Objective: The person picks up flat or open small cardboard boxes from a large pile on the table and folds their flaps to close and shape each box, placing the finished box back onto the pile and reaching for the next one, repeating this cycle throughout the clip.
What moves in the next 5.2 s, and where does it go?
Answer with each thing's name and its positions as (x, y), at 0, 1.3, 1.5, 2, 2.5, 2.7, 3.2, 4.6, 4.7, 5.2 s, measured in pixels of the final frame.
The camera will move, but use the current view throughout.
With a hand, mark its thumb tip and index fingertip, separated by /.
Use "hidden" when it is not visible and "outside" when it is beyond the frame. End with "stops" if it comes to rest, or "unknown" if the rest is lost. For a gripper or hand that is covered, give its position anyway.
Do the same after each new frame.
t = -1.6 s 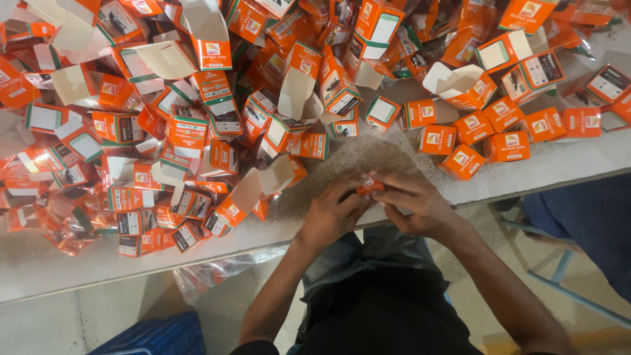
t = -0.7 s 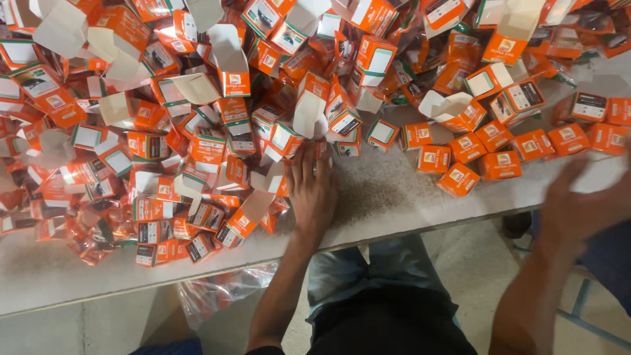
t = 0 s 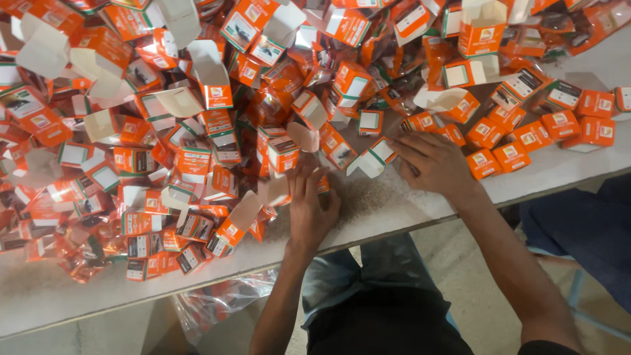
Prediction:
small orange cardboard box: (375, 158) (352, 202) (360, 203) (363, 209) (366, 212) (364, 214) (361, 214) (357, 220) stops
orange plastic packet: hidden (396, 96) (380, 204) (327, 217) (342, 219) (345, 223) (348, 225) hidden hidden hidden
left hand: (333, 190)/(324, 171) (350, 221)/(339, 192) (348, 228)/(343, 187) (336, 237)/(327, 196) (342, 240)/(332, 193) (345, 243)/(335, 196) (352, 245)/(341, 205) (348, 238)/(345, 229) stops
right hand: (405, 157)/(392, 141) (411, 118)/(429, 97) (382, 206)/(389, 176) (339, 226)/(330, 204) (342, 237)/(343, 220) (344, 241)/(345, 218) (345, 256)/(355, 218) (360, 239)/(356, 222) (358, 237)/(354, 220) (359, 236)/(354, 227)

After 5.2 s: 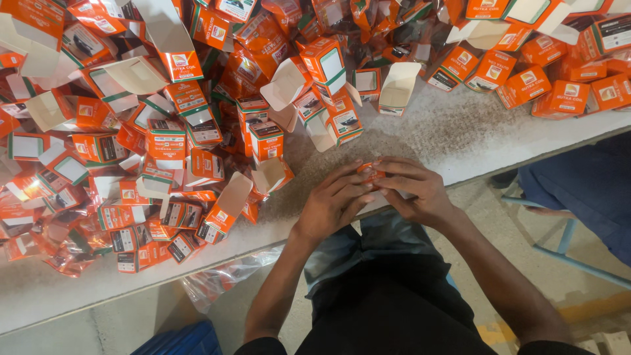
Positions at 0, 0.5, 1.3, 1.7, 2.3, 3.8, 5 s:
small orange cardboard box: (371, 174) (370, 174) (504, 107) stops
small orange cardboard box: (397, 90) (397, 90) (402, 91) (405, 85) (375, 167) (379, 177) (376, 166)
orange plastic packet: hidden hidden hidden (411, 43) (403, 43) (368, 183) (372, 164)
left hand: (371, 198)/(367, 189) (372, 198)/(370, 188) (375, 196)/(359, 160) (381, 186)/(356, 140) (375, 195)/(358, 162) (372, 201)/(367, 162) (368, 191)/(367, 161)
right hand: (382, 191)/(378, 182) (384, 193)/(379, 184) (412, 115)/(416, 95) (406, 121)/(413, 101) (411, 64)/(411, 37) (373, 194)/(377, 169) (379, 193)/(381, 162)

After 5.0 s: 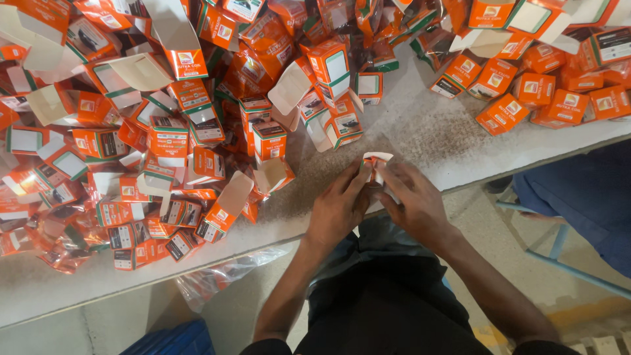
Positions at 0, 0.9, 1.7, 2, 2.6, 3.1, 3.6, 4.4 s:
small orange cardboard box: (376, 170) (376, 179) (371, 179) (370, 181) (476, 100) stops
small orange cardboard box: (330, 69) (330, 69) (330, 69) (330, 69) (330, 69) (394, 133) (360, 185) (404, 138)
orange plastic packet: hidden hidden hidden hidden hidden hidden (387, 36) (443, 131)
left hand: (368, 194)/(368, 164) (369, 199)/(366, 192) (367, 199)/(366, 190) (367, 205)/(367, 194) (352, 200)/(355, 189) (351, 207)/(331, 172) (361, 208)/(355, 174) (406, 162)/(398, 118)
right hand: (379, 196)/(382, 166) (385, 195)/(384, 182) (383, 191)/(379, 183) (386, 198)/(384, 191) (383, 127)/(398, 98) (396, 132)/(391, 113) (385, 51)/(389, 13) (467, 120)/(467, 98)

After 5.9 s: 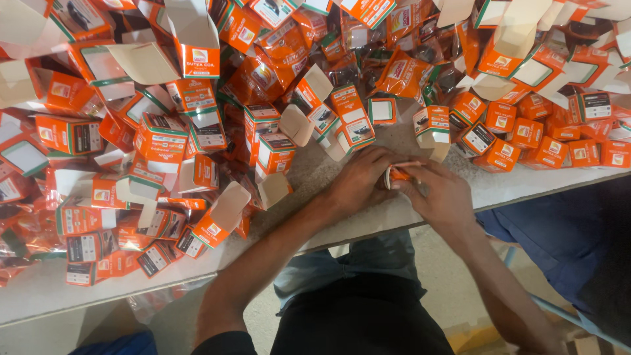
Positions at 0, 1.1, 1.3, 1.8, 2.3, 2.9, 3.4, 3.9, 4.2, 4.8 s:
small orange cardboard box: (396, 177) (395, 164) (400, 162) (396, 173) (396, 174) (397, 172) (394, 170) (395, 177) (402, 172) (412, 171)
small orange cardboard box: (432, 128) (432, 128) (432, 128) (432, 128) (432, 128) (432, 128) (432, 128) (432, 128) (432, 128) (406, 154)
left hand: (395, 196)/(403, 159) (391, 186)/(388, 155) (388, 184)/(395, 155) (388, 185)/(389, 175) (386, 192)/(398, 178) (385, 192)/(385, 183) (383, 188)/(385, 177) (383, 198)/(386, 187) (379, 193)/(391, 184) (388, 194)/(386, 177)
right hand: (399, 181)/(403, 166) (394, 187)/(408, 158) (390, 184)/(399, 158) (403, 186)/(405, 179) (400, 186)/(404, 171) (402, 184)/(404, 175) (399, 186)/(397, 175) (395, 191)/(398, 183) (398, 189)/(405, 181) (427, 181)/(416, 145)

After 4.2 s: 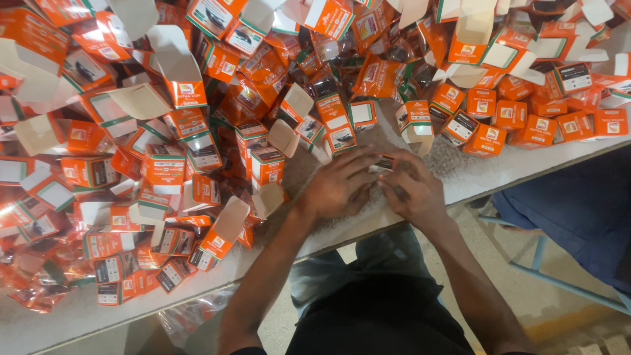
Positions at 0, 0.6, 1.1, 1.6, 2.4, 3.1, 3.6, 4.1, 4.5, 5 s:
small orange cardboard box: (382, 164) (393, 160) (451, 164) stops
small orange cardboard box: (415, 123) (394, 150) (378, 171) (383, 172) (382, 168) (386, 169) (384, 170) (387, 171) (376, 161) (377, 165)
orange plastic packet: (379, 77) (379, 77) (379, 77) (410, 82) (382, 178) (383, 174) (383, 175) (385, 175) (376, 166) hidden
left hand: (368, 188)/(377, 177) (378, 188)/(372, 172) (376, 191)/(368, 158) (390, 195)/(375, 161) (379, 194)/(372, 153) (380, 194)/(374, 156) (381, 196)/(374, 160) (383, 196)/(371, 157) (379, 187)/(362, 154) (373, 187)/(371, 162)
right hand: (387, 182)/(391, 173) (412, 170)/(396, 137) (393, 142)/(393, 115) (407, 92)/(414, 67) (382, 200)/(377, 164) (382, 192)/(378, 169) (378, 173)/(380, 161) (374, 212)/(380, 170) (373, 190)/(385, 156) (380, 186)/(380, 162)

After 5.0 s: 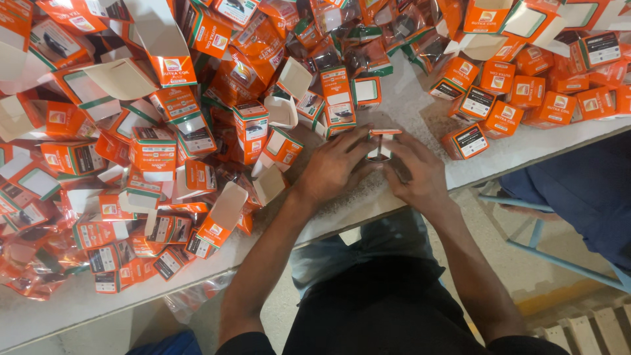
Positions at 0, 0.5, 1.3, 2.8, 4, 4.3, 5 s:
small orange cardboard box: (382, 145) (384, 156) (384, 159) (383, 154) (456, 112) stops
small orange cardboard box: (337, 99) (337, 99) (337, 99) (337, 99) (331, 122) (316, 104) (358, 134)
orange plastic packet: hidden hidden hidden hidden (361, 55) (367, 47) (386, 38)
left hand: (379, 169)/(377, 142) (381, 172)/(372, 154) (375, 171)/(378, 154) (381, 175)/(378, 163) (336, 138)/(320, 112) (323, 125)/(300, 88) (384, 152)/(358, 116)
right hand: (386, 167)/(386, 142) (392, 169)/(401, 159) (386, 166)/(390, 151) (393, 166)/(393, 156) (358, 71)/(356, 31) (353, 72)/(360, 36) (382, 47)/(394, 26)

